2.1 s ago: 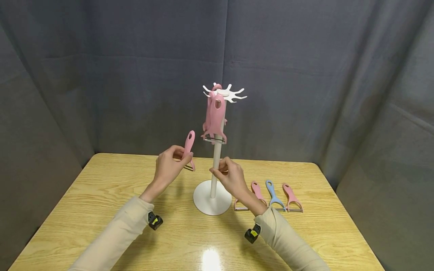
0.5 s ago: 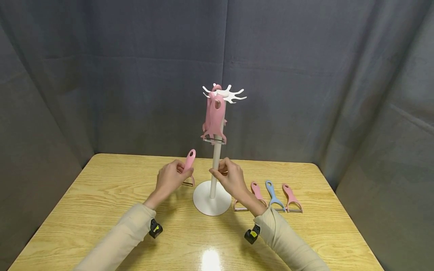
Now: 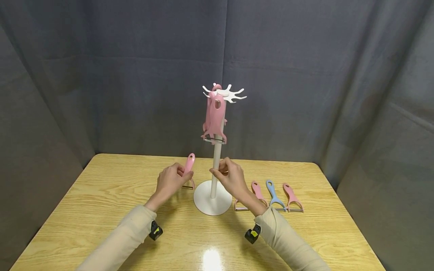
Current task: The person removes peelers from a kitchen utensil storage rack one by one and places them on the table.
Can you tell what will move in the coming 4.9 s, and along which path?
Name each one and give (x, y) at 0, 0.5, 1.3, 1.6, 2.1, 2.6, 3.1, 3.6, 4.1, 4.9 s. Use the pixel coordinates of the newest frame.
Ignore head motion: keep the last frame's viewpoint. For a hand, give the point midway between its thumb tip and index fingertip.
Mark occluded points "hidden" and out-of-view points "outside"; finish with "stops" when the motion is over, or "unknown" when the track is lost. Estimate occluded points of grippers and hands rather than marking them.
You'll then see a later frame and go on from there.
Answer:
pink peeler: (188, 172) (188, 181) (187, 187) (187, 189) (188, 192) stops
left hand: (192, 171) (192, 179) (191, 185) (190, 188) (191, 192) (191, 193) (191, 194) (191, 193) (190, 192) (187, 188)

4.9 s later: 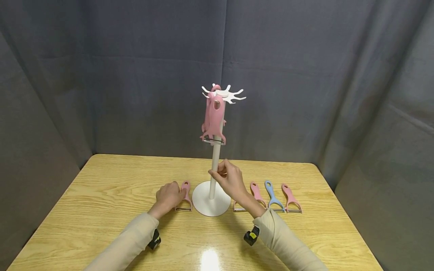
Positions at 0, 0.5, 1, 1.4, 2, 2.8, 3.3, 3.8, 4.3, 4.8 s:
left hand: (185, 189) (185, 185) (186, 180) (186, 178) (187, 173) (189, 168) (190, 167) (191, 163) (191, 161) (191, 154)

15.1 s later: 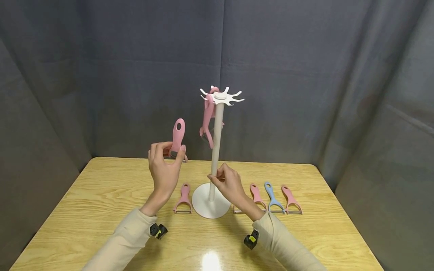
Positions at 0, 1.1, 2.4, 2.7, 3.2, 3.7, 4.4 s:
pink peeler: (177, 142) (173, 148) (170, 156) (170, 158) (170, 162) (169, 167) (168, 175)
left hand: (183, 145) (178, 150) (176, 158) (175, 160) (176, 162) (176, 166) (174, 174)

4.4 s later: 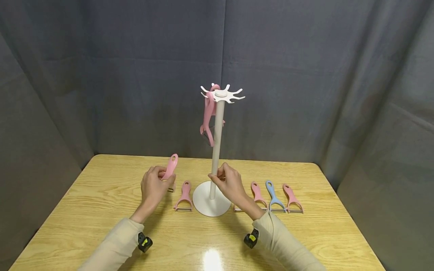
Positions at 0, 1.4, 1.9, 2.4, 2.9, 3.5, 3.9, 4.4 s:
pink peeler: (169, 172) (166, 186) (165, 190) (166, 193) stops
left hand: (175, 171) (172, 182) (172, 187) (173, 189) (172, 192) (172, 192) (172, 192) (170, 189)

